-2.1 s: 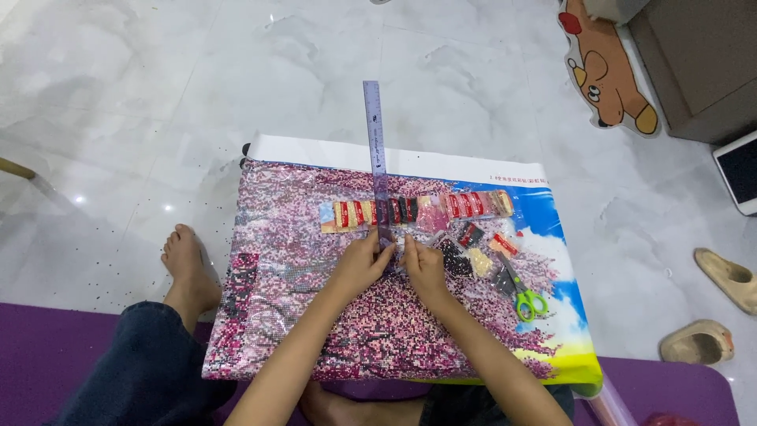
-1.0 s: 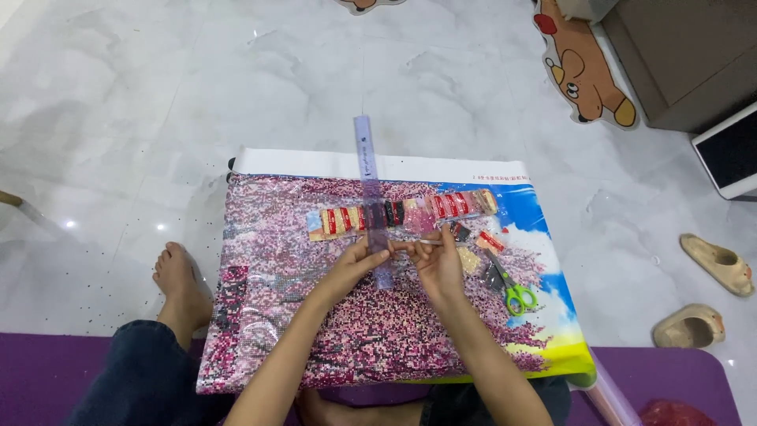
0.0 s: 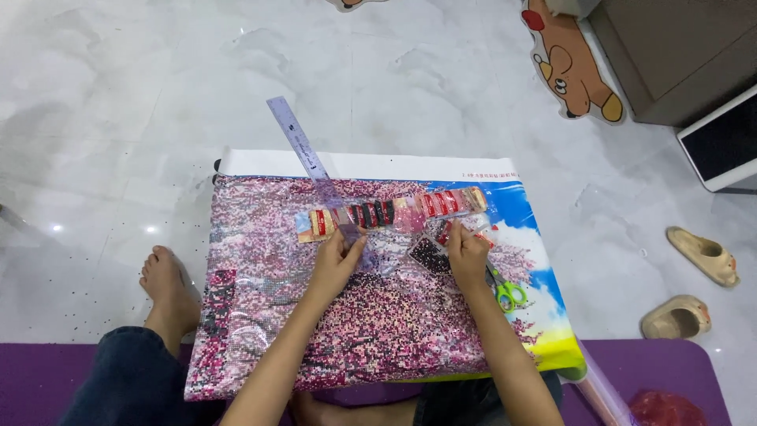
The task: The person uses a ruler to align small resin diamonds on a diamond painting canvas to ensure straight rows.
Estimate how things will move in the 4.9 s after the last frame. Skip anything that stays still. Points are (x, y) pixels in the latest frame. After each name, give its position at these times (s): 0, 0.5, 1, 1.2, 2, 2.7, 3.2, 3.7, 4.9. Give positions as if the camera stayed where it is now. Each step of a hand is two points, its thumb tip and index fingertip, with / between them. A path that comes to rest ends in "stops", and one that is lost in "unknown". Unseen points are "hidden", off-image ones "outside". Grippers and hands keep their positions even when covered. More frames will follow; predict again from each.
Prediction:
translucent purple ruler: (324, 186) (329, 182) (331, 181) (332, 181) (331, 182) (331, 182) (330, 181) (341, 178) (394, 197)
left hand: (363, 241)/(365, 234) (366, 241)/(368, 234) (367, 243)/(368, 236) (367, 244)/(368, 236) (367, 245)/(369, 237) (367, 244)/(368, 236) (366, 244)/(368, 236) (390, 249)/(384, 237) (439, 238)/(429, 254)

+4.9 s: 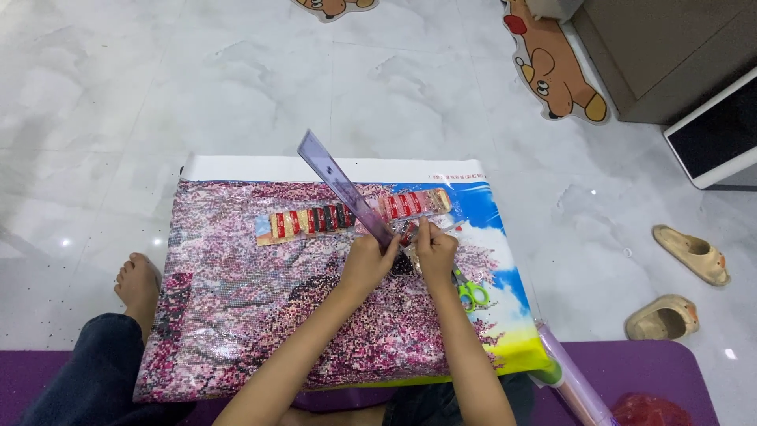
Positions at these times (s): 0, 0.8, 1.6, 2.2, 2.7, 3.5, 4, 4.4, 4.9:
translucent purple ruler: (354, 201) (275, 181) (231, 192) (261, 194) (269, 194) (273, 193) (251, 194) (242, 197) (244, 196)
white diamond painting pen: (442, 232) (424, 232) (420, 234) (397, 246) (363, 249) (364, 248) (377, 243) (427, 233) (424, 234)
left hand: (399, 242)/(389, 259) (352, 227)/(354, 239) (315, 245)/(317, 255) (317, 253)/(309, 274) (314, 258)/(313, 272) (315, 259)/(317, 271) (314, 247)/(315, 260) (313, 244)/(317, 253) (313, 244)/(317, 254)
right hand: (420, 221)/(413, 245) (397, 229)/(404, 249) (395, 232)/(403, 252) (369, 232)/(366, 247) (333, 246)/(333, 272) (336, 246)/(335, 269) (350, 239)/(349, 262) (402, 225)/(404, 250) (400, 226)/(399, 251)

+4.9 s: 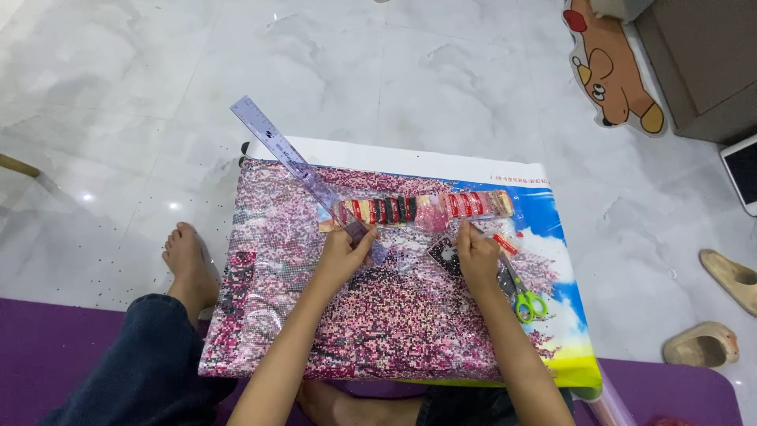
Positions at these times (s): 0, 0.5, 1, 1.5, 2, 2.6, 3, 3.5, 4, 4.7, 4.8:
translucent purple ruler: (312, 181) (331, 178) (338, 179) (334, 179) (331, 179) (321, 182) (319, 182) (319, 181) (321, 180) (341, 178) (341, 179)
white diamond painting pen: (485, 234) (429, 230) (411, 245) (421, 240) (415, 243) (409, 244) (482, 235) (476, 233) (486, 235) (422, 246) (420, 247)
left hand: (375, 234)/(377, 244) (375, 244)/(375, 252) (373, 245)/(372, 259) (372, 246)/(372, 256) (370, 245)/(371, 253) (371, 240)/(375, 241) (374, 239)/(376, 234) (372, 240)/(375, 237) (371, 241)/(374, 238) (373, 247)/(373, 257) (374, 246)/(373, 257)
right hand: (461, 224)/(457, 248) (403, 225)/(397, 252) (384, 237)/(387, 263) (392, 234)/(388, 256) (382, 240)/(384, 260) (388, 239)/(389, 257) (457, 222)/(455, 244) (450, 223)/(452, 247) (457, 223)/(451, 242) (393, 238)/(388, 262) (392, 239)/(387, 263)

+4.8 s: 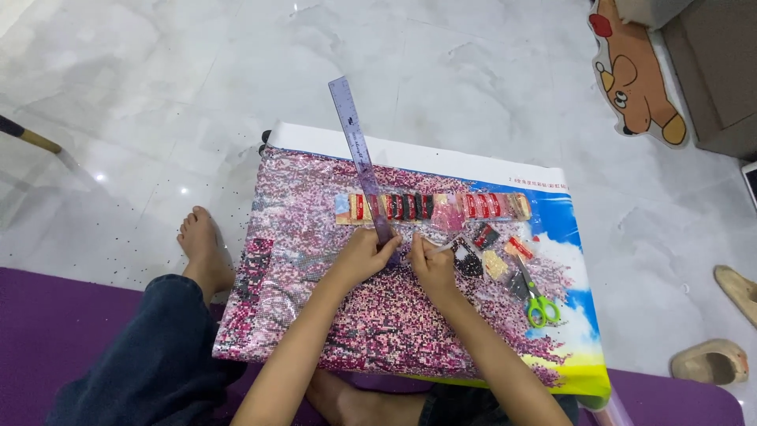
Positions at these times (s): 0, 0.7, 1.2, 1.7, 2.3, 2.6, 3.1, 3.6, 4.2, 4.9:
translucent purple ruler: (365, 173) (365, 173) (364, 174) (366, 173) (366, 173) (367, 173) (363, 172) (321, 169) stops
white diamond painting pen: (441, 246) (440, 244) (441, 245) (441, 244) (435, 249) (424, 248) (434, 244) (424, 305) (427, 299) (422, 295)
left hand: (394, 243)/(393, 254) (392, 244)/(390, 254) (393, 244)/(390, 255) (393, 244)/(390, 255) (394, 243)/(389, 257) (392, 244)/(391, 256) (392, 242)/(390, 252) (381, 218)/(385, 232) stops
right hand: (413, 237)/(406, 260) (414, 238)/(407, 260) (415, 238)/(407, 261) (416, 237)/(408, 262) (410, 243)/(404, 265) (401, 243)/(401, 263) (409, 239)/(403, 261) (409, 285)/(400, 260) (412, 277)/(405, 250) (409, 277)/(403, 251)

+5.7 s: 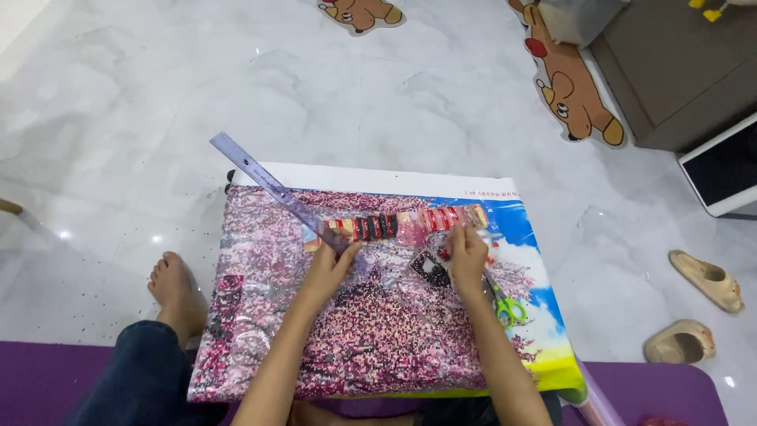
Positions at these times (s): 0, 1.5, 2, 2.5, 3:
translucent purple ruler: (292, 202) (326, 196) stops
white diamond painting pen: (475, 234) (414, 252) (407, 254) (402, 256) (408, 248)
left hand: (359, 245)/(355, 240) (362, 257)/(361, 262) stops
right hand: (459, 220)/(444, 237) (387, 248)/(382, 272) (381, 249)/(380, 271) (376, 251)/(377, 273) (382, 247)/(380, 271)

